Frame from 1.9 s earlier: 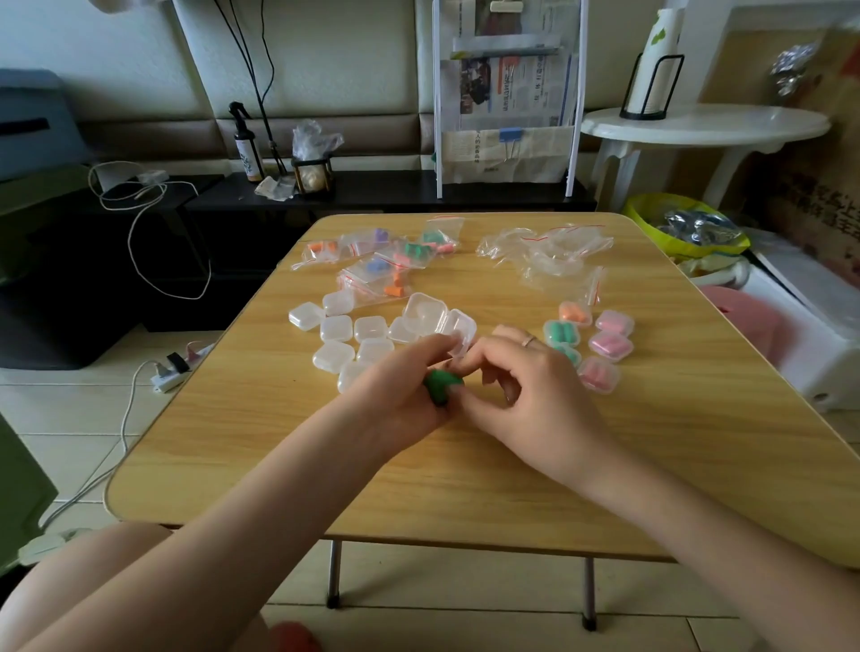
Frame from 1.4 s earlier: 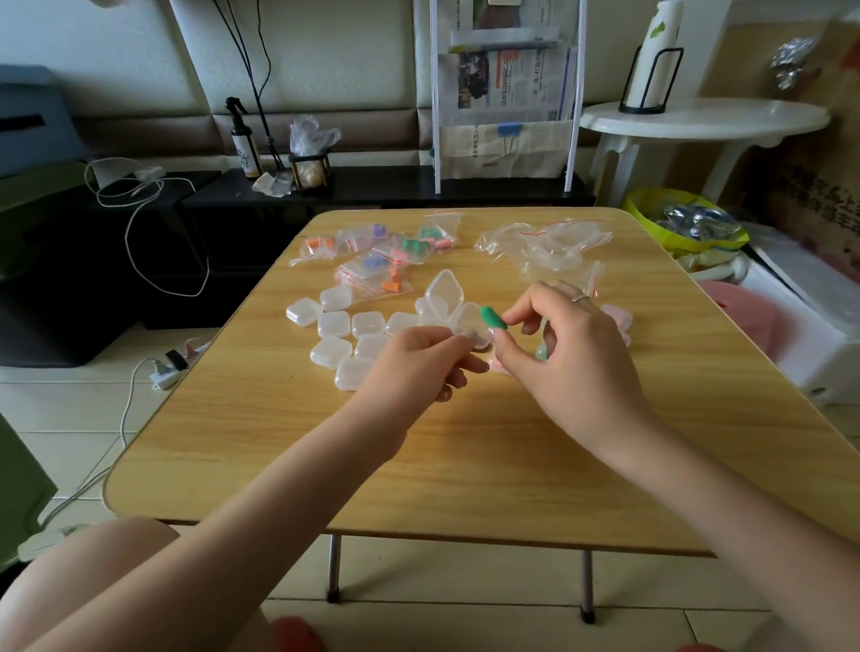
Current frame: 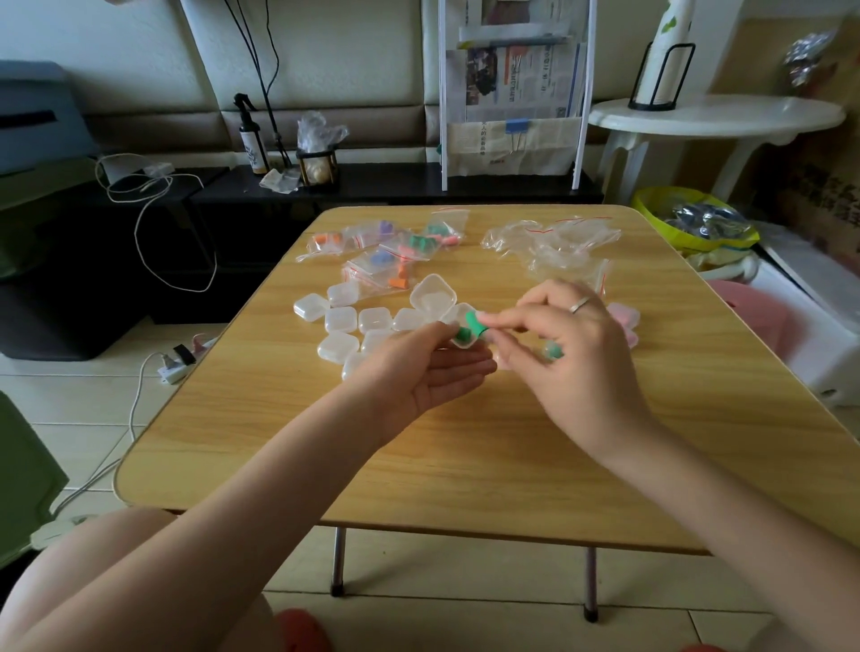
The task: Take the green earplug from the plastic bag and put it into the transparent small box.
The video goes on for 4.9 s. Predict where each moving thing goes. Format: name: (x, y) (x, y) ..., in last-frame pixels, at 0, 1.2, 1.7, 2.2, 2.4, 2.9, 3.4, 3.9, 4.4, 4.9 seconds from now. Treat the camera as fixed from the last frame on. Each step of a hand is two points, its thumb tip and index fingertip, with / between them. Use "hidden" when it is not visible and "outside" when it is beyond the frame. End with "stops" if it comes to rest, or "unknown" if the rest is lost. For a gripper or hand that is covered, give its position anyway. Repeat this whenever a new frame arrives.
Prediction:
small transparent hinged box: (454, 316) (503, 326) (627, 299) (640, 330) (587, 322) (518, 320) (511, 323) stops
pair of green earplugs: (470, 327) (503, 326) (627, 300) (641, 332) (588, 324) (548, 324) (511, 323) stops
small transparent hinged box: (376, 341) (376, 341) hidden hidden hidden (425, 326) (445, 354) stops
clear zip bag with red seal: (414, 246) (414, 246) (414, 246) (414, 246) (414, 246) (414, 246) (414, 246) (413, 243) (412, 238) (473, 322)
pair of green earplugs: (423, 243) (423, 243) (423, 243) (423, 243) (423, 243) (423, 243) (423, 243) (418, 241) (410, 238) (468, 355)
left hand: (460, 328)/(483, 347) (476, 331)/(517, 363) (414, 326)/(420, 322) (394, 349)/(407, 323) (430, 349)/(420, 320) (455, 340)/(440, 303) (471, 357)/(457, 329) (450, 356)/(465, 323) (430, 250)/(411, 261) (468, 306)/(480, 327)
right hand: (492, 325)/(486, 314) (496, 335)/(486, 313) (618, 310)/(613, 269) (629, 348)/(619, 317) (583, 339)/(575, 316) (501, 317)/(499, 325) (546, 256)/(527, 234) (408, 255)/(410, 249) (429, 270)/(448, 276) (468, 317)/(494, 352)

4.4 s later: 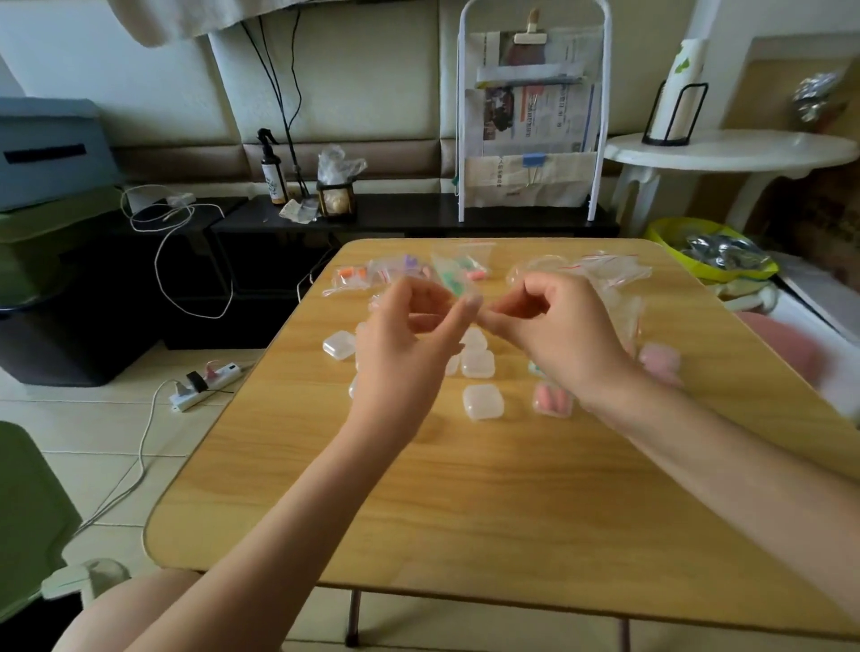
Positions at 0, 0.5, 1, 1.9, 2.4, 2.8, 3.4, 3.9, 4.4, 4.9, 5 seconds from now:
clear zip bag with red seal: (454, 282) (523, 373) (514, 423) (525, 369) (531, 341) (533, 340) (524, 367) (530, 368) (471, 323) (518, 338) (575, 308)
pair of green earplugs: (453, 282) (517, 406) hidden hidden (487, 342) (503, 352) (505, 360) (514, 363) (556, 336) hidden hidden
left hand: (474, 295)/(453, 306) (513, 353)/(526, 374) (498, 336)/(513, 382) (542, 363)/(520, 403) (471, 339)/(480, 341) (488, 348)/(488, 348) (479, 353)/(466, 349) (473, 353)/(476, 355) (398, 334)/(416, 328) (470, 340)/(477, 339) (486, 339)/(476, 330)
right hand: (470, 313)/(489, 320) (518, 367)/(547, 404) (497, 359)/(511, 396) (514, 375)/(500, 410) (524, 352)/(495, 334) (529, 338)/(513, 338) (502, 377)/(495, 359) (504, 366)/(506, 360) (547, 335)/(546, 333) (534, 340)/(523, 354) (551, 321)/(543, 328)

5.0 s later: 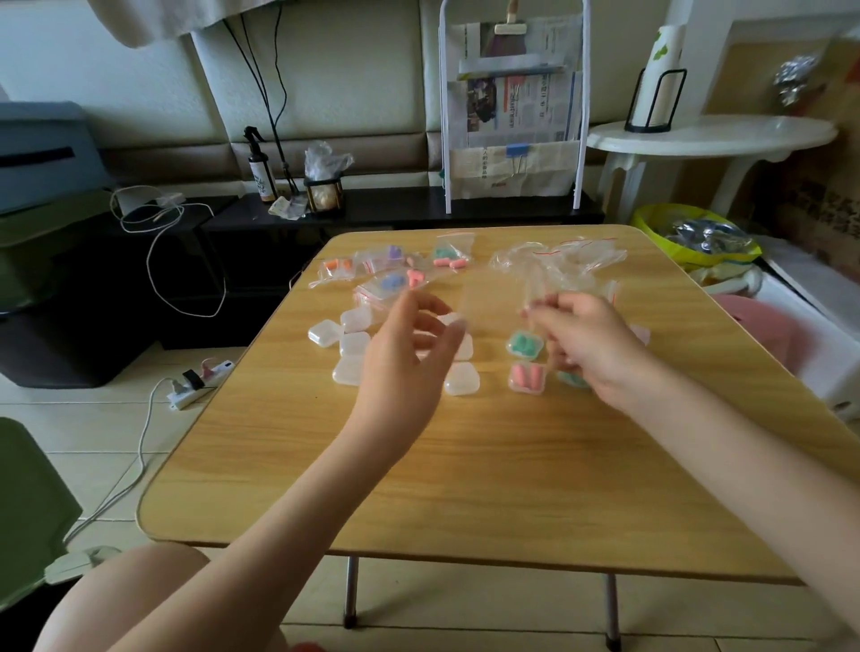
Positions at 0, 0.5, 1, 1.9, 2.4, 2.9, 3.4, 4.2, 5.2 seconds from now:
small transparent hinged box: (461, 379) (470, 389) (486, 370) (493, 373) (473, 367) (488, 386) (479, 371) (477, 374) (482, 358)
clear zip bag with red seal: (544, 289) (573, 273) (572, 288) stops
pair of green earplugs: hidden hidden hidden hidden hidden hidden (556, 369) (537, 385) (543, 377)
left hand: (460, 320)/(451, 313) (463, 392)/(480, 366) (495, 396)/(495, 347) (495, 405)/(499, 342) (492, 392)/(465, 347) (494, 408)/(482, 361) (478, 356)/(477, 371) (477, 356)/(483, 383) (478, 357)/(484, 349)
right hand: (526, 304)/(519, 311) (606, 254)/(618, 266) (476, 357)/(489, 376) (481, 351)/(495, 367) (490, 342)/(497, 374) (482, 360)/(487, 393) (488, 378)/(478, 351) (489, 372)/(475, 353) (493, 358)/(494, 352)

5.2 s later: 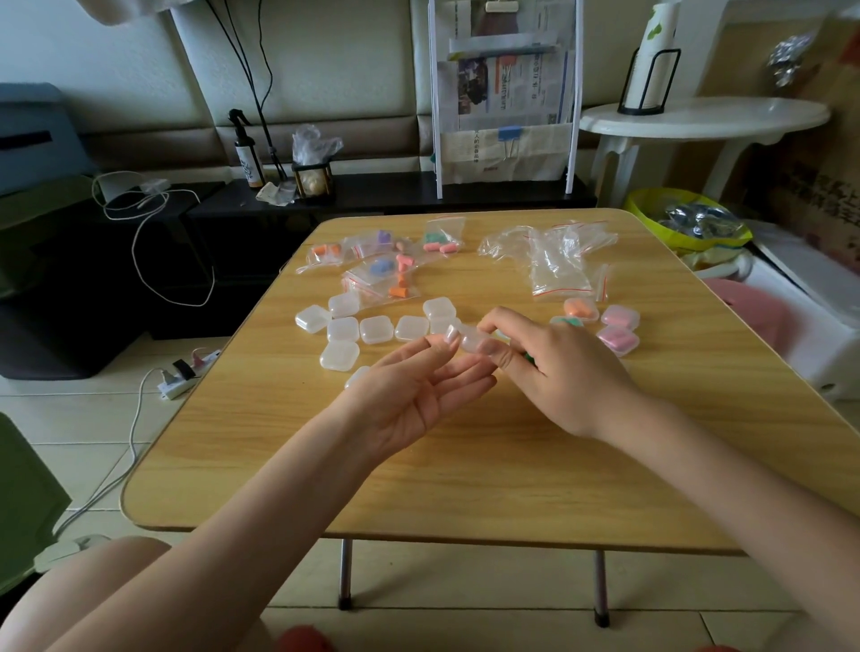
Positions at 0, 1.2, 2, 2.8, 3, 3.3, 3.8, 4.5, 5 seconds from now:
small transparent hinged box: (469, 339) (475, 325) (466, 338) (482, 349) (484, 346) (473, 342) (482, 339) (483, 352) (487, 365)
pair of green earplugs: (529, 358) (499, 319) (476, 352) (492, 370) (484, 369) (484, 357) (487, 357) (478, 354) (487, 365)
left hand: (465, 338)/(472, 330) (468, 340)/(483, 341) (470, 349)/(489, 350) (475, 356)/(503, 373) (489, 367)/(508, 371) (476, 358)/(498, 360) (479, 352)/(502, 360) (477, 341)/(505, 375) (474, 374)/(487, 358)
right hand: (479, 338)/(482, 334) (484, 332)/(475, 294) (480, 353)/(467, 338) (490, 358)/(478, 357) (482, 354)/(477, 348) (487, 342)/(487, 333) (503, 298)/(496, 282) (472, 351)/(467, 344) (484, 385)/(451, 341)

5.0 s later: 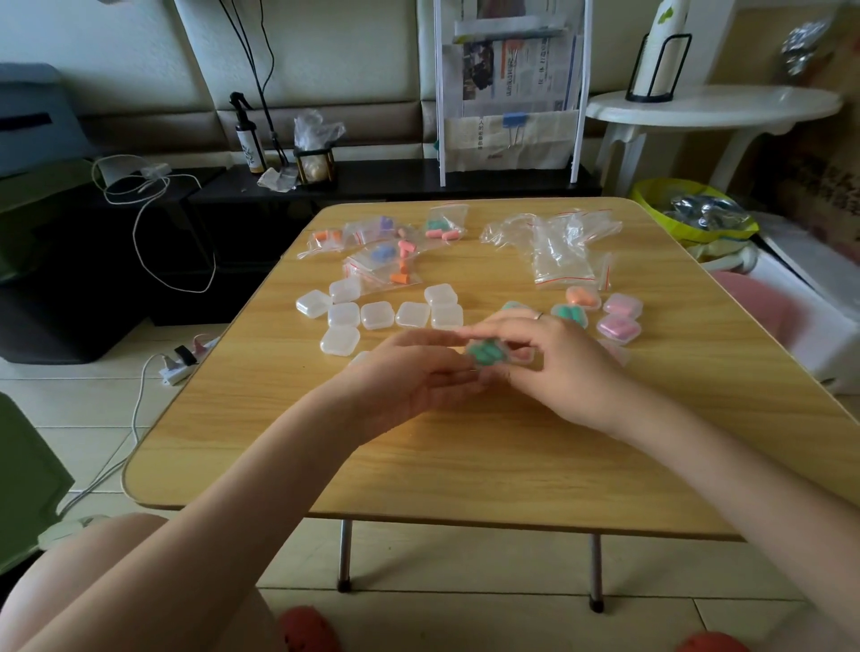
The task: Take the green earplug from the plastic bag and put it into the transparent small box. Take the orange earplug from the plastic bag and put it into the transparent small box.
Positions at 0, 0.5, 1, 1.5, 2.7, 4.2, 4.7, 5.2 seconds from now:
small transparent hinged box: (486, 351) (529, 276) (522, 293) hidden (517, 289) stops
pair of green earplugs: (486, 351) (529, 274) (522, 293) hidden (517, 289) stops
clear zip bag with red seal: (386, 273) (386, 273) (386, 273) (375, 266) (431, 304) (459, 343) (467, 349) (466, 339)
pair of orange earplugs: (399, 277) (399, 277) (399, 277) (391, 272) (431, 306) hidden hidden (459, 338)
left hand: (474, 360)/(487, 345) (509, 369)/(509, 318) (464, 342)/(468, 301) (446, 326)/(455, 282) (426, 298)/(432, 310) (458, 303)/(459, 341) (446, 330)/(440, 354) (460, 296)/(440, 328)
right hand: (483, 371)/(451, 327) (508, 292)/(517, 264) (514, 266)/(512, 276) (401, 268)/(395, 260) (513, 296)/(487, 271) (456, 306)/(464, 338) (465, 309)/(483, 337) (483, 319)/(453, 342)

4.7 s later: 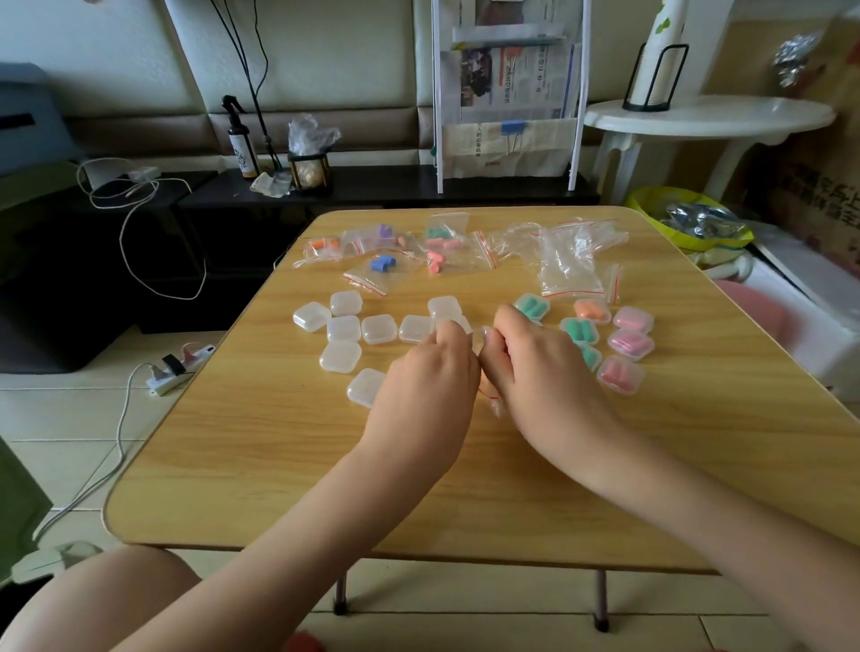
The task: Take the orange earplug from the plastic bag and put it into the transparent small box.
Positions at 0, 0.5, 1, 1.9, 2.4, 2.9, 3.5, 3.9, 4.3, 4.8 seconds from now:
clear zip bag with red seal: (486, 374) (486, 363) (479, 311) (486, 306) (482, 326) (483, 322) (488, 319) (493, 322) (488, 306) (442, 297)
pair of orange earplugs: hidden (477, 362) (448, 329) (466, 325) (464, 324) (466, 315) (480, 324) (488, 320) (489, 321) (531, 285)
left hand: (456, 348)/(452, 375) (474, 313)/(451, 346) (435, 287)/(436, 301) (445, 317)/(416, 303) (449, 319)/(425, 311) (460, 324)/(440, 317) (449, 326)/(433, 315) (465, 324)/(461, 318) (445, 327)/(442, 317) (400, 314)/(379, 303)
right hand: (478, 326)/(498, 357) (496, 336)/(465, 361) (495, 337)/(460, 298) (484, 335)/(478, 308) (464, 342)/(451, 305) (470, 329)/(448, 293) (472, 334)/(458, 307) (479, 334)/(455, 295) (483, 328)/(478, 308) (531, 287)/(539, 285)

